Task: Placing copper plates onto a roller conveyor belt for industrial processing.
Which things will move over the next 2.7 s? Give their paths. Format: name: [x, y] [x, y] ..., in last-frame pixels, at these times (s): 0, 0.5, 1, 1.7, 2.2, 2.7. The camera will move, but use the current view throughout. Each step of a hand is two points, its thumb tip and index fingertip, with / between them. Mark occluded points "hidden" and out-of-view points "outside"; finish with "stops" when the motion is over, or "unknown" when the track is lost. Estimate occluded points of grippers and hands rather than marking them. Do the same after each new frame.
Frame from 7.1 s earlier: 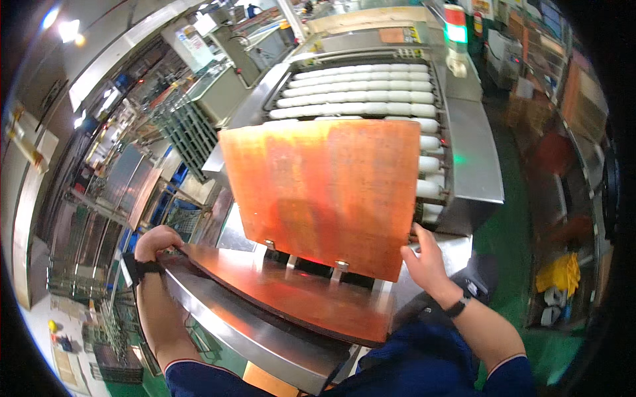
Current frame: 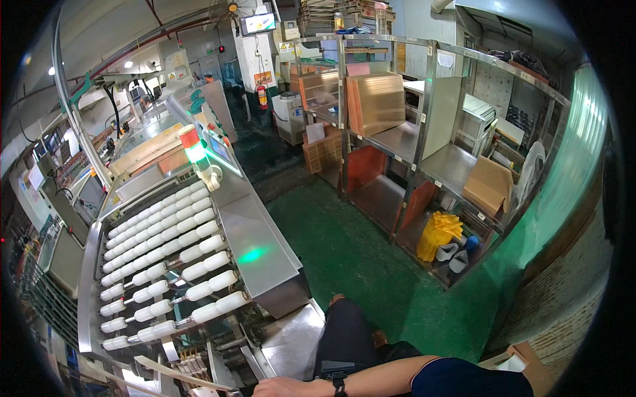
copper plate: hidden hidden outside outside outside [141, 237]
right hand: outside outside outside outside/[256, 395] [258, 389]/[244, 383] outside

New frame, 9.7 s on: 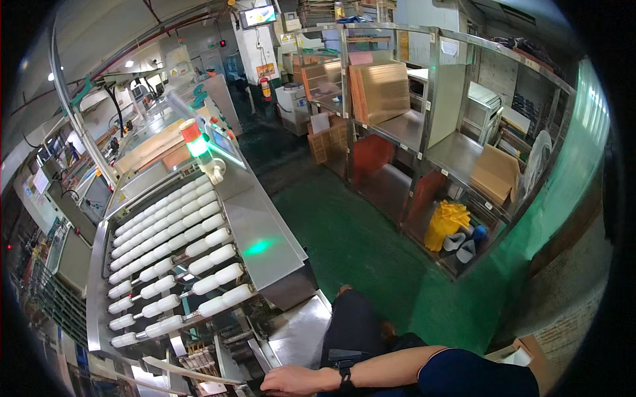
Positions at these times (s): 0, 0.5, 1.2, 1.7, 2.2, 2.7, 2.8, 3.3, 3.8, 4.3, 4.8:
copper plate: hidden hidden outside outside [169, 388] [130, 340] stops
right hand: [270, 396]/[270, 392] [273, 396]/[274, 392] [278, 390]/[256, 388] [283, 388]/[263, 385] [263, 378]/[249, 367] outside outside outside outside outside outside

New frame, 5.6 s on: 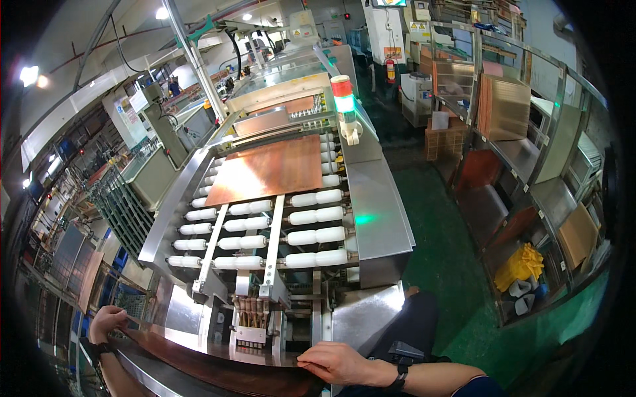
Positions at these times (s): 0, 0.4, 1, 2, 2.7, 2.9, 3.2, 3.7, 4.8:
right hand: [302, 367]/[301, 361] [303, 367]/[302, 360] [303, 367]/[302, 361] [302, 366]/[302, 360] [304, 366]/[304, 360] [304, 366]/[303, 362] [303, 366]/[302, 361] [306, 367]/[306, 363] [317, 369]/[312, 362]

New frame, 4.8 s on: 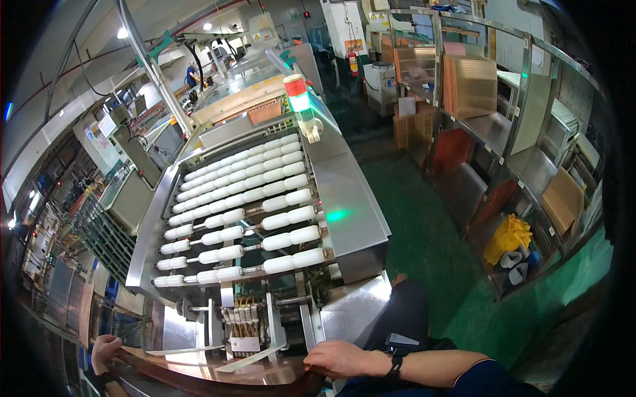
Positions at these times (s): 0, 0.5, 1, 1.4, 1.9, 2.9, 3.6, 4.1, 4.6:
copper plate: [214, 366] [220, 369] [224, 372] [212, 351] [219, 290] [213, 272] stops
left hand: [117, 341]/[120, 347] [120, 341]/[119, 336] [120, 345]/[117, 338] [96, 327]/[104, 329] [117, 339]/[120, 343] [120, 343]/[122, 346] [121, 339]/[123, 341] [121, 340]/[123, 349] [118, 339]/[123, 351]
right hand: [314, 370]/[307, 363] [322, 359]/[301, 353] [323, 364]/[305, 356] [314, 347]/[302, 340] [292, 303]/[294, 298] [291, 389]/[279, 382] [296, 384]/[287, 372] [296, 373]/[290, 368] [302, 371]/[298, 364]

